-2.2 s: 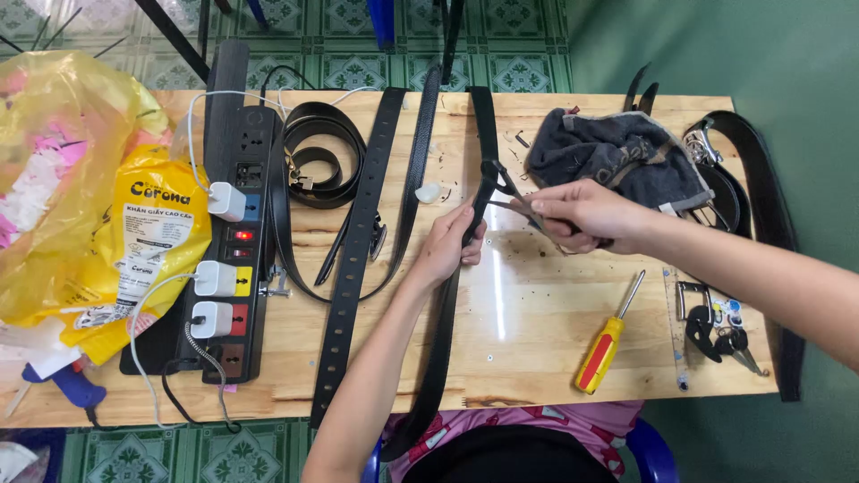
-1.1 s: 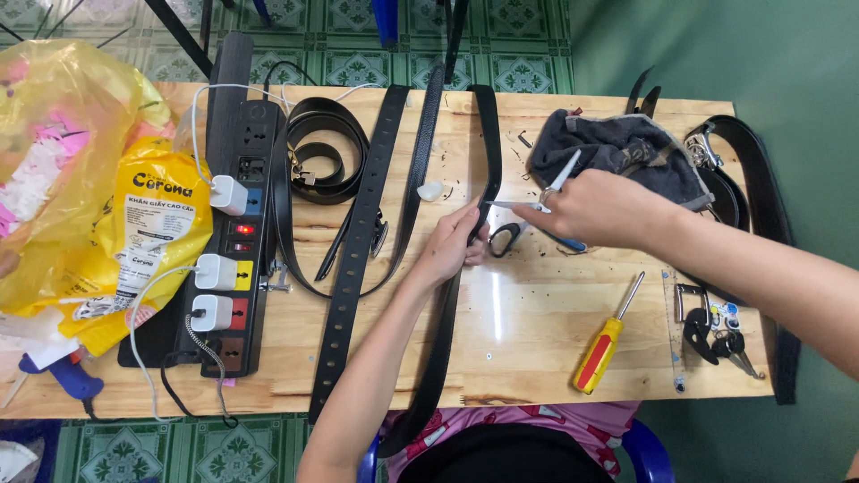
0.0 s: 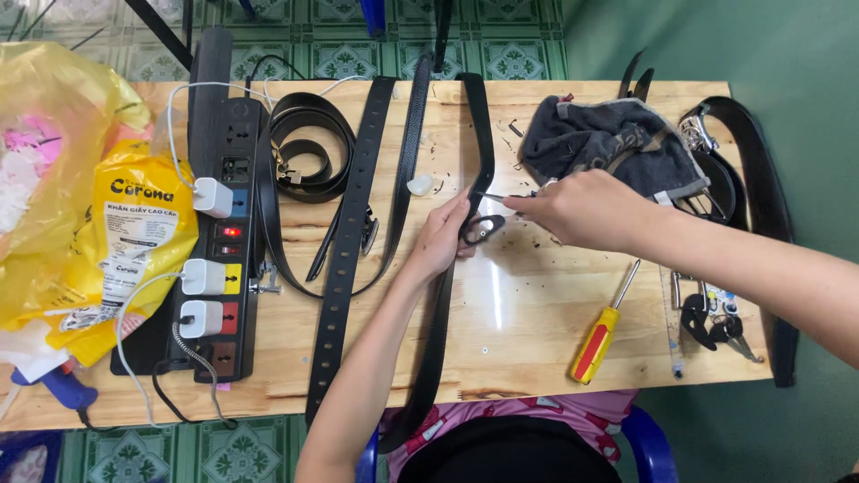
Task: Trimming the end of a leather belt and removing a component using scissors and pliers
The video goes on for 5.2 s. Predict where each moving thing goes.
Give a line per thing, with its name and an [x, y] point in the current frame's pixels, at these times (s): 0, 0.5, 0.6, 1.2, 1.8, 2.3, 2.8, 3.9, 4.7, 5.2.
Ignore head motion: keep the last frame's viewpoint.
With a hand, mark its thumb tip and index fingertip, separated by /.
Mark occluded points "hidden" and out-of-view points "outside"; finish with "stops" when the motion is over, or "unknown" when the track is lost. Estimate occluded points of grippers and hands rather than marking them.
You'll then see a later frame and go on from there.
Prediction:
black leather belt strap: [470, 215] [474, 211] [475, 211] [481, 212] [484, 214] [488, 236] [502, 225] stops
black-handled scissors: [517, 205] [531, 205] [534, 203] [530, 202] [529, 205] [530, 237] [544, 232] [551, 228] [554, 233] [542, 238]
left hand: [467, 201]/[479, 181] [472, 203]/[482, 183] [473, 203]/[481, 187] [481, 202]/[484, 186] [482, 206]/[492, 195] [486, 240]/[486, 227] [509, 230]/[503, 222] [506, 229]/[502, 220] [505, 225]/[500, 218] [504, 232]/[497, 225]
right hand: [531, 217]/[514, 208] [556, 231]/[532, 208] [542, 220]/[540, 209] [558, 213]/[544, 199] [556, 213]/[556, 212] [565, 231]/[560, 238] [561, 243]/[558, 237] [552, 239]/[552, 240] [551, 239]/[554, 240] [569, 228]/[571, 231]

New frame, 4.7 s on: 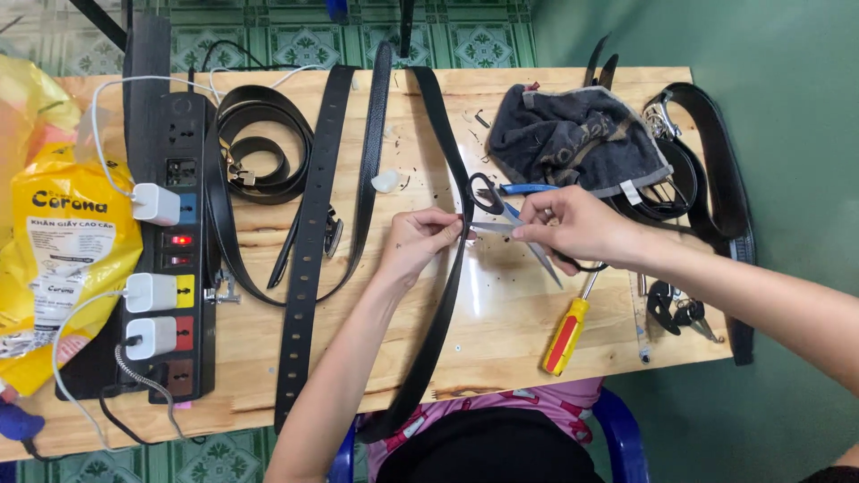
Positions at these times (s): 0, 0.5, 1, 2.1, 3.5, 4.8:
black-handled scissors: [521, 231] [509, 237] [521, 234] [495, 225] [524, 235] [534, 235]
left hand: [471, 224]/[466, 217] [471, 230]/[464, 223] [472, 227]/[468, 220] [469, 225]/[463, 222] [474, 226]/[472, 220] [480, 241]/[474, 220]
right hand: [518, 237]/[521, 239] [534, 227]/[537, 229] [520, 238]/[523, 239] [515, 231]/[513, 229] [581, 271]/[543, 240] [573, 212]/[567, 216]

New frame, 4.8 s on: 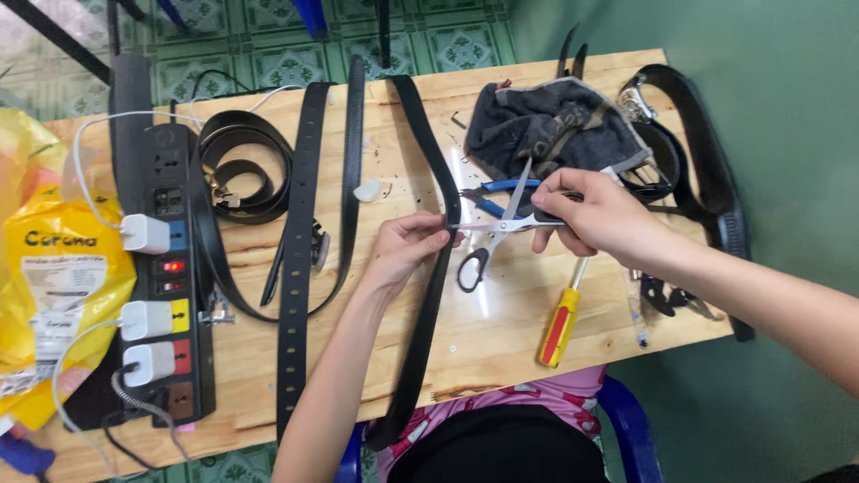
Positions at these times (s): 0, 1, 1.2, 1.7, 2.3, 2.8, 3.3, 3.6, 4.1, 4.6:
black leather belt strap: [451, 225] [452, 222] [452, 221] [451, 219] [449, 219] [438, 219] [447, 216] [452, 205] stops
black-handled scissors: [505, 225] [501, 228] [498, 225] [504, 231] [510, 240] [581, 206] [560, 225] [541, 197] [523, 215] [512, 218]
yellow and red screwdriver: [566, 307] [566, 307] [566, 307] [566, 307] [566, 307] [566, 307] [566, 307] [566, 307] [562, 297] [556, 283]
left hand: [457, 237]/[451, 217] [453, 228]/[453, 214] [457, 226]/[455, 213] [455, 230]/[450, 214] [454, 227]/[448, 211] [433, 221]/[434, 201] [463, 237]/[444, 205] [464, 225]/[444, 188] [454, 219]/[433, 185] [454, 218]/[435, 185]
right hand: [540, 200]/[535, 205] [537, 254]/[527, 228] [531, 240]/[518, 238] [547, 248]/[540, 240] [548, 234]/[526, 241] [625, 221]/[601, 216] [597, 210]/[583, 215] [591, 160]/[565, 177] [564, 199]/[554, 187] [545, 208]/[542, 190]

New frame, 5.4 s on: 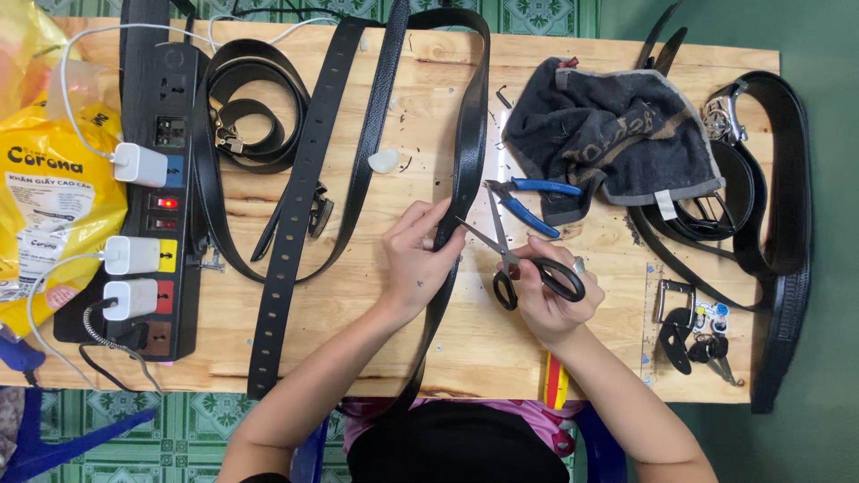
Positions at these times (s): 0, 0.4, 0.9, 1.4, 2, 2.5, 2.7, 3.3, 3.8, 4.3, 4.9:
black leather belt strap: [458, 208] [459, 204] [455, 205] [456, 207] [457, 206] [454, 210] [453, 207] [451, 211] [445, 216] [457, 232] [447, 226]
black-handled scissors: [509, 258] [499, 256] [529, 242] [526, 244] [523, 249] [501, 273] [504, 258] [513, 250] [499, 261] [509, 261] [495, 268]
right hand: [520, 259]/[528, 240] [505, 262]/[509, 249] [568, 231]/[566, 226] [567, 234]/[585, 232] [556, 244]/[579, 244] [504, 286]/[520, 295] [527, 264]/[548, 267] [529, 266]/[568, 242] [541, 268]/[527, 264] [576, 285]/[539, 249] [554, 289]/[531, 266]

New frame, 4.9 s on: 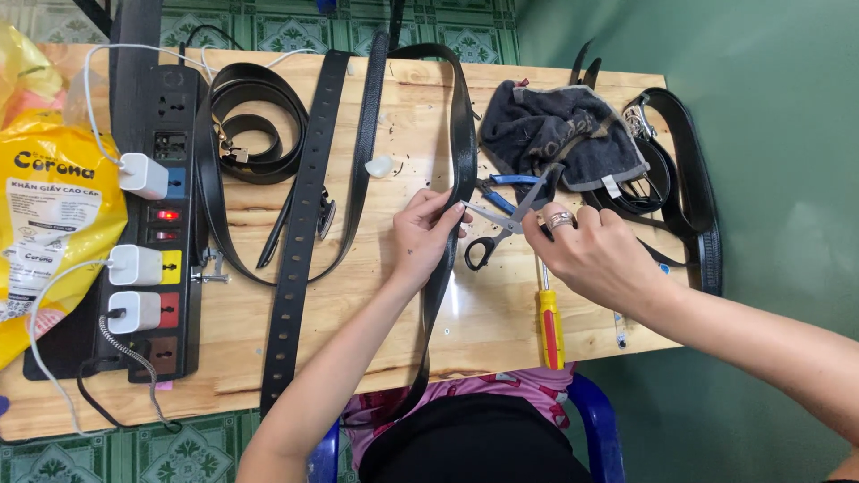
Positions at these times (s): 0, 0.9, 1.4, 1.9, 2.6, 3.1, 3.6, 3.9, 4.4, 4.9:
black leather belt strap: [458, 205] [464, 208] [465, 210] [467, 208] stops
black-handled scissors: [513, 225] [521, 219] [520, 212] [517, 217] [517, 214] [520, 210] [522, 214] stops
left hand: [463, 206]/[456, 183] [446, 214]/[460, 194] [453, 213]/[465, 187] [455, 216]/[469, 186] [448, 221]/[459, 193] [457, 232]/[472, 185] stops
right hand: [564, 233]/[542, 218] [539, 225]/[520, 242] [565, 209]/[543, 198] [538, 226]/[531, 237] [546, 221]/[543, 216] [561, 209]/[539, 198] [531, 224]/[520, 239] [554, 207]/[540, 200] [538, 226]/[526, 232] [534, 227]/[514, 235]

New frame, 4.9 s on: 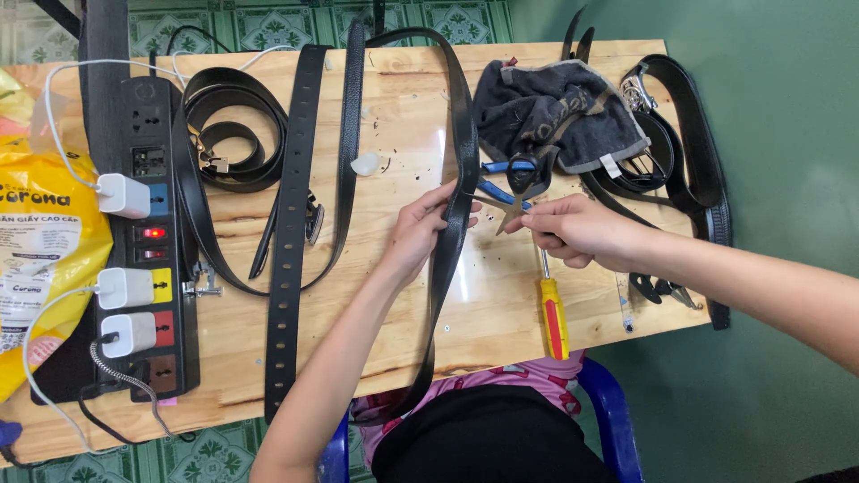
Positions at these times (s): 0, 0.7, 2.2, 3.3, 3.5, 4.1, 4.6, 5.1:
left hand: [451, 227]/[463, 179] [452, 201]/[459, 178] [464, 216]/[468, 197] [462, 216]/[463, 192] stops
right hand: [524, 220]/[503, 229] [536, 202]/[530, 237] [540, 213]/[545, 214] [540, 210]/[541, 229] [546, 220]/[537, 233] [544, 226]/[540, 221] [567, 205]/[552, 192] [551, 253]/[549, 207]

